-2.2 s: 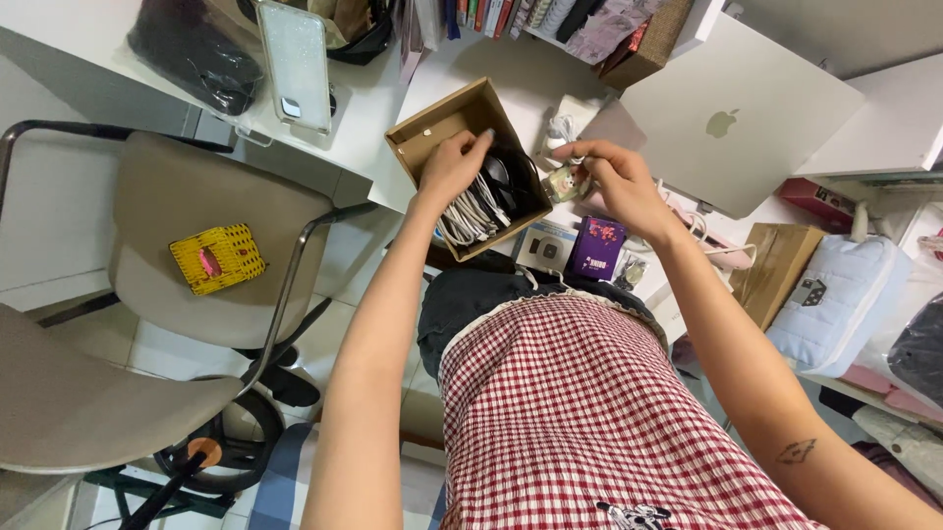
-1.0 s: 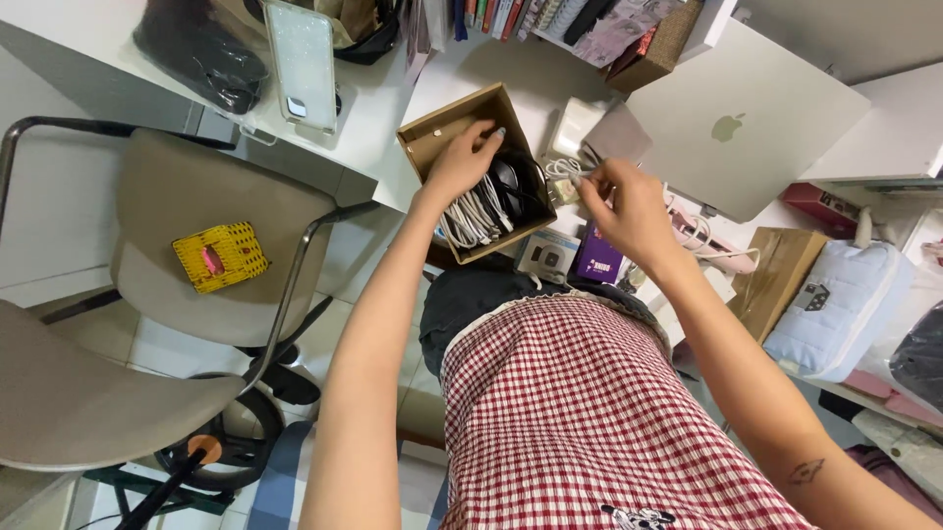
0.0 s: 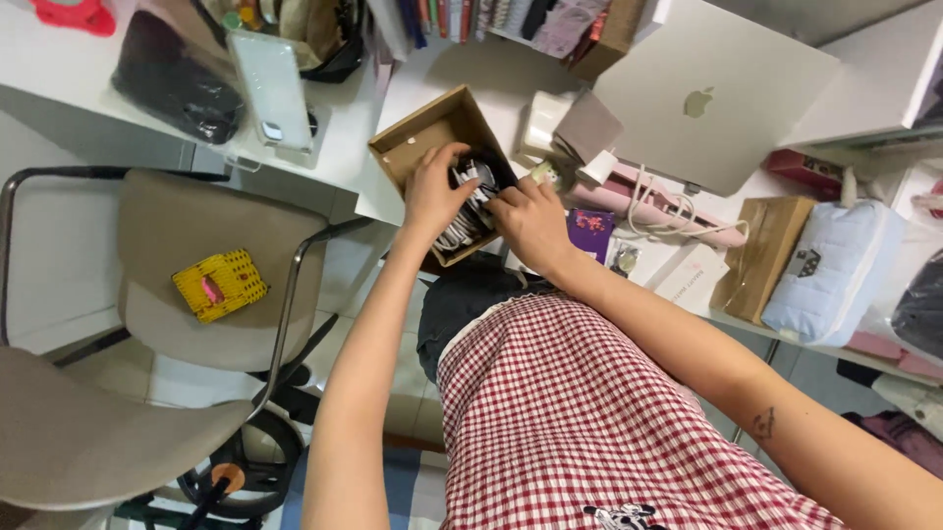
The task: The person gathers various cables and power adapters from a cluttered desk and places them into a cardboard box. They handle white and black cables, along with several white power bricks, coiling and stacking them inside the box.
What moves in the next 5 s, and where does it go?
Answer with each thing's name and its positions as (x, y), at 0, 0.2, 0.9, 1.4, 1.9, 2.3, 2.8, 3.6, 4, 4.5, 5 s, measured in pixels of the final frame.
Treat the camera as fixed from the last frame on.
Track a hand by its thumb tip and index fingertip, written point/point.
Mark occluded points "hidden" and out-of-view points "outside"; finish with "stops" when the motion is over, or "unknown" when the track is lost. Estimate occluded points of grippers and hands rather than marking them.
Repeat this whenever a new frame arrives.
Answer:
small grey-pink pouch: (586, 128) (586, 128) (583, 121) (741, 135) (744, 188) stops
large white power brick: (544, 125) (544, 125) (544, 125) (544, 125) (544, 125) (544, 125) (554, 130) (461, 121) (467, 125) (464, 123) (420, 164)
left hand: (475, 180)/(467, 147) (477, 173)/(464, 137) (485, 199)/(476, 165) (499, 235)/(491, 204) (529, 273)/(504, 272) (532, 261)/(502, 265) (465, 286)/(458, 282) (515, 241)/(492, 155) (511, 241)/(488, 162) (510, 238)/(486, 184) (522, 256)/(498, 239)
right hand: (494, 210)/(492, 209) (578, 194)/(577, 183) (578, 145)/(605, 98) (757, 118)/(760, 121) (763, 174)/(806, 147) (613, 158)/(615, 111) (567, 168)/(561, 94) (461, 127)/(475, 97) (464, 132)/(483, 98) (453, 121)/(468, 93) (409, 172)/(417, 136)

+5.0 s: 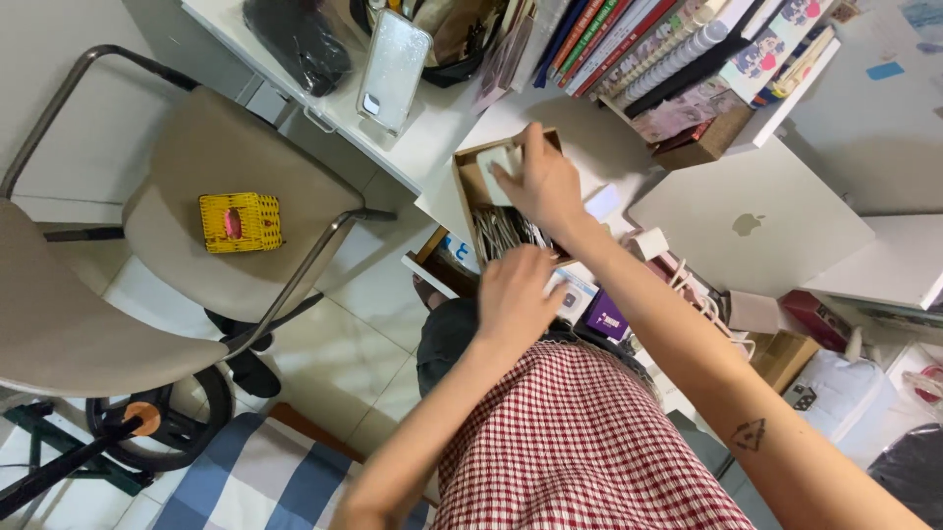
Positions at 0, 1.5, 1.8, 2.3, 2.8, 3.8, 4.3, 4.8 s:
large white power brick: (498, 172) (466, 170) stops
white plug adapter: (603, 202) (603, 202) (603, 186) (549, 160) (490, 161) (485, 148) stops
small white USB charger: (648, 243) (648, 243) (648, 243) (648, 243) (648, 243) (653, 230) (611, 172) (606, 170)
left hand: (566, 287)/(551, 264) (497, 188)/(453, 150) (485, 192)/(437, 161) (468, 205)/(424, 179) (464, 197)/(444, 155) (474, 174)/(456, 119) (502, 204)/(496, 155) (537, 237)/(538, 191)
right hand: (492, 175)/(515, 146) (655, 195)/(635, 168) (613, 207)/(608, 190) (546, 180)/(572, 127) (490, 175)/(518, 147) (648, 247)/(667, 215) (622, 186)/(629, 168) (717, 309)/(740, 295)

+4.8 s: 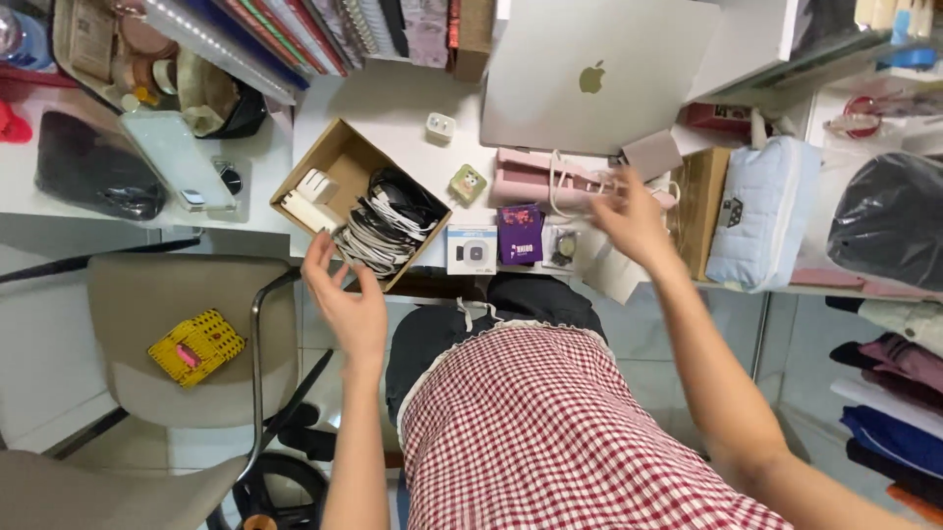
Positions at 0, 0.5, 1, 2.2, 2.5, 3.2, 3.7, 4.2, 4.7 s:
green cartoon charger: (467, 184) (467, 184) (467, 184) (344, 188) (336, 192) (333, 201) (321, 217) (328, 221) (328, 221)
left hand: (357, 269)/(320, 235) (470, 247)/(451, 211) (478, 268)/(456, 234) (308, 326)/(272, 308) (291, 331)/(256, 312) (307, 308)/(276, 287) (312, 305)/(274, 284) (319, 239)/(251, 188) (327, 237)/(269, 175)
right hand: (580, 207)/(597, 177) (569, 251)/(591, 225) (551, 204)/(556, 186) (319, 227)/(317, 183) (333, 208)/(309, 184) (330, 213)/(315, 185) (319, 229)/(309, 202) (441, 167)/(423, 126) (422, 152)/(419, 124)

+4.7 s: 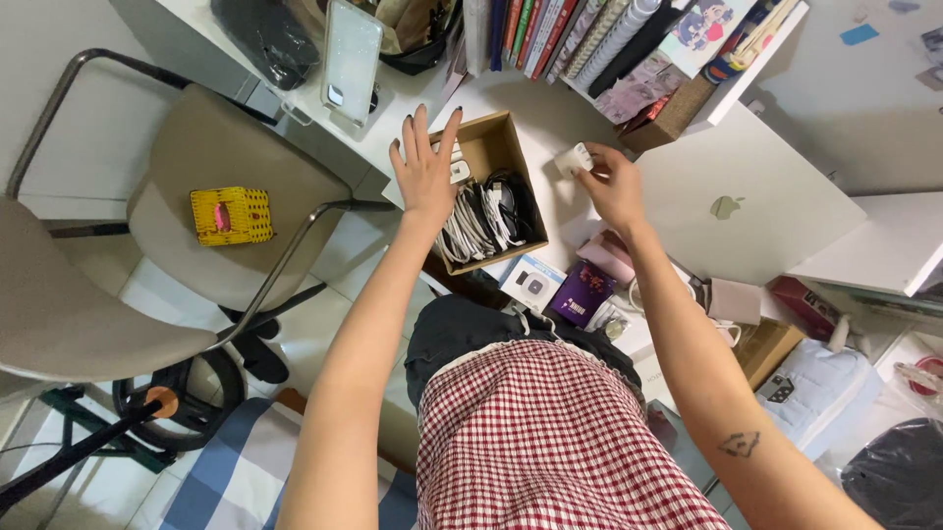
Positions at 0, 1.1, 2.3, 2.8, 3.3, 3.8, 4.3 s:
small white USB charger: (573, 160) (482, 180) (464, 187) (479, 169) (484, 171) (470, 188) (455, 193)
left hand: (452, 188)/(455, 112) (500, 247)/(473, 216) (484, 275)/(477, 229) (483, 275)/(477, 228) (536, 256)/(477, 202) (526, 242)/(484, 212) (528, 256)/(484, 221)
right hand: (576, 171)/(587, 148) (487, 190)/(472, 167) (474, 194)/(465, 167) (488, 183)/(487, 152) (490, 184)/(483, 152) (485, 194)/(470, 168) (474, 199)/(457, 178)

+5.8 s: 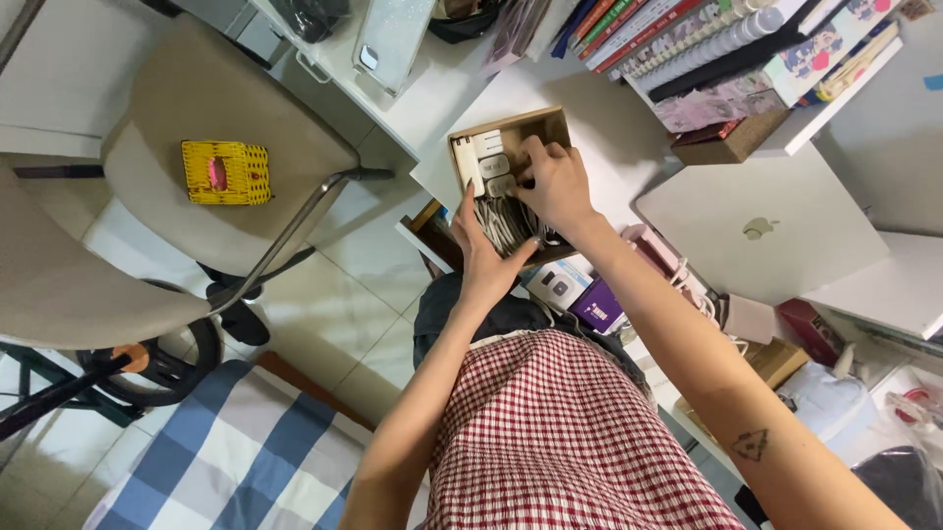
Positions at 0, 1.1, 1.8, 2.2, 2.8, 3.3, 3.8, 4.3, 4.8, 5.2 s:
small grey-pink pouch: (750, 319) (750, 319) (750, 319) (750, 319) (747, 311) (749, 287) (650, 211) (615, 198) stops
small white USB charger: (501, 185) (483, 161) stops
small purple box: (598, 305) (598, 305) (598, 305) (598, 305) (598, 305) (598, 305) (598, 305) (601, 286) stops
left hand: (535, 237)/(471, 183) (530, 194)/(523, 193) (546, 196)/(541, 189) (560, 201)/(556, 179) (524, 209)/(525, 190) (507, 228)/(487, 239) (470, 189)/(462, 211) (470, 180)/(460, 200) (466, 173)/(455, 191) (463, 163)/(449, 181)
right hand: (516, 192)/(523, 166) (572, 233)/(579, 213) (629, 288)/(641, 267) (756, 365)/(772, 350) (742, 309)/(794, 317) (766, 284)/(795, 268) (679, 219)/(698, 185) (620, 281)/(653, 296) (595, 287)/(662, 282) (593, 303)/(613, 267)

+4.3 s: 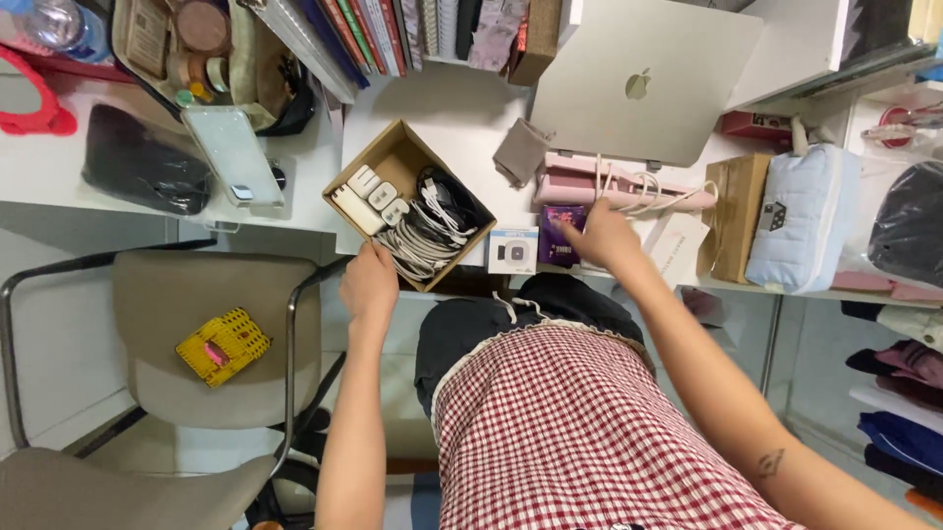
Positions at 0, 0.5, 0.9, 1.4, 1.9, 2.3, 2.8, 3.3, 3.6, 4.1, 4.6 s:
small purple box: (558, 234) (559, 223) (559, 225) (552, 211) (555, 229) stops
small white and blue product box: (513, 250) (513, 250) (514, 250) (506, 253) (506, 253) (506, 253) (506, 253) (506, 253) (511, 251) (505, 247) (492, 252)
black handheld fan: hidden hidden hidden hidden hidden hidden (460, 80) (692, 208) (701, 249) (687, 224) (687, 224)
left hand: (373, 244)/(382, 263) (363, 243)/(370, 261) (356, 237)/(360, 257) (349, 250)/(346, 260) (357, 321)/(339, 311) (381, 323)/(358, 310) (410, 301)/(395, 287) (501, 305)/(494, 306) (553, 285)/(544, 282) (522, 284)/(514, 279) (479, 339)/(471, 331)
right hand: (556, 226)/(596, 215) (548, 242)/(597, 197) (554, 257)/(546, 217) (555, 246)/(531, 211) (422, 92)/(484, 48) (430, 49)/(474, 21) (452, 135)/(451, 116) (660, 243)/(679, 234) (668, 277)/(692, 270) (587, 180)/(593, 164) (397, 72)/(412, 46)

